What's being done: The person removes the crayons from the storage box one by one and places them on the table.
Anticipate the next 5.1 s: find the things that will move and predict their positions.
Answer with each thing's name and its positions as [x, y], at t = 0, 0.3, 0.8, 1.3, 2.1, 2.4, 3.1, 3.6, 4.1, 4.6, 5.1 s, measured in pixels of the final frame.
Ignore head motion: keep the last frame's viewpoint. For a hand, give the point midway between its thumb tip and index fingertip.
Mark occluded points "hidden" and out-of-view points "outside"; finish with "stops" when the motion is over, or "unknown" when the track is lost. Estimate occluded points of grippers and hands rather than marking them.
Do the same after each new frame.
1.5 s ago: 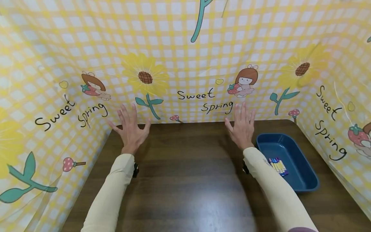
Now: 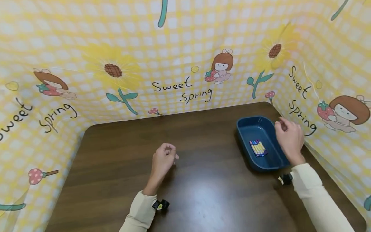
dark blue plastic storage box: [262, 143] [262, 143] [264, 144] [249, 148] [226, 154] [217, 157] [203, 159] stops
left hand: [170, 148] [183, 145] [178, 149] [173, 151] [167, 155] [163, 156] [161, 156] [177, 150] [189, 158] [185, 161] [188, 162]
right hand: [269, 120] [273, 130] [272, 134] unknown

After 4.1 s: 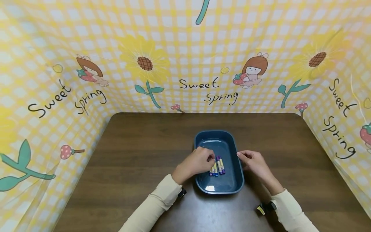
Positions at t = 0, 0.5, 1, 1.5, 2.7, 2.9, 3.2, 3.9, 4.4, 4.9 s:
pink crayon: [210, 171] [210, 171] [210, 171] hidden hidden hidden hidden [207, 159] [168, 152] [146, 158]
left hand: [207, 160] [203, 161] [206, 163] [206, 164] [208, 162] [210, 163] [208, 163] [203, 154] [165, 147] [142, 154]

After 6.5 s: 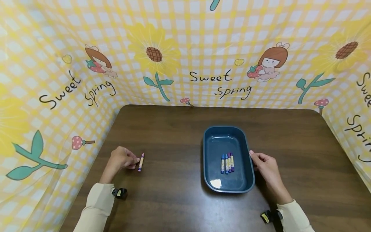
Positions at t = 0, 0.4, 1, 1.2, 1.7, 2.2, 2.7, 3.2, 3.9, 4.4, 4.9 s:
left hand: [133, 160] [134, 151] [171, 144] [188, 144] [214, 149] [220, 155] [218, 158] [215, 160] [215, 159] [215, 159] [219, 159]

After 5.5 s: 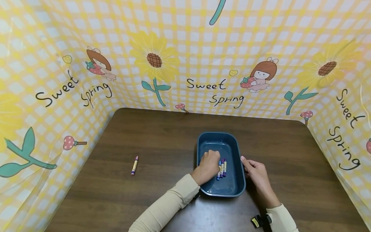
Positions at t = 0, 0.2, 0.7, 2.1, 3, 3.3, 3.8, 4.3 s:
light blue crayon: hidden hidden hidden [219, 165] [216, 164] [215, 164] [213, 163] [209, 162]
left hand: [211, 163] [211, 164] [210, 163] [213, 163] [211, 161] [210, 161] [208, 160] [205, 159]

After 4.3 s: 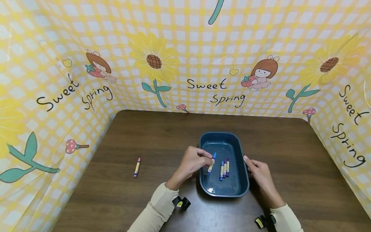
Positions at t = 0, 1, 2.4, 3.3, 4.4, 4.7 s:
light blue crayon: [212, 163] [205, 162] [191, 161] [189, 160] [180, 162] [179, 162]
left hand: [207, 159] [200, 159] [187, 158] [184, 158] [175, 159] [174, 158]

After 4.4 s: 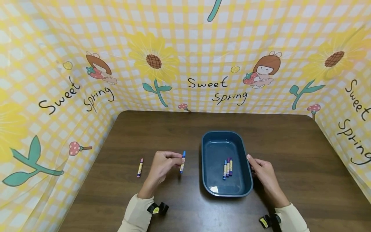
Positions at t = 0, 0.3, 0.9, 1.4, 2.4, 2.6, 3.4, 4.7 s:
light blue crayon: [183, 162] [181, 162] [177, 163] [173, 164] [164, 166] [163, 166] [156, 166] [149, 169]
left hand: [177, 159] [176, 159] [172, 159] [168, 160] [160, 161] [158, 161] [152, 161] [144, 165]

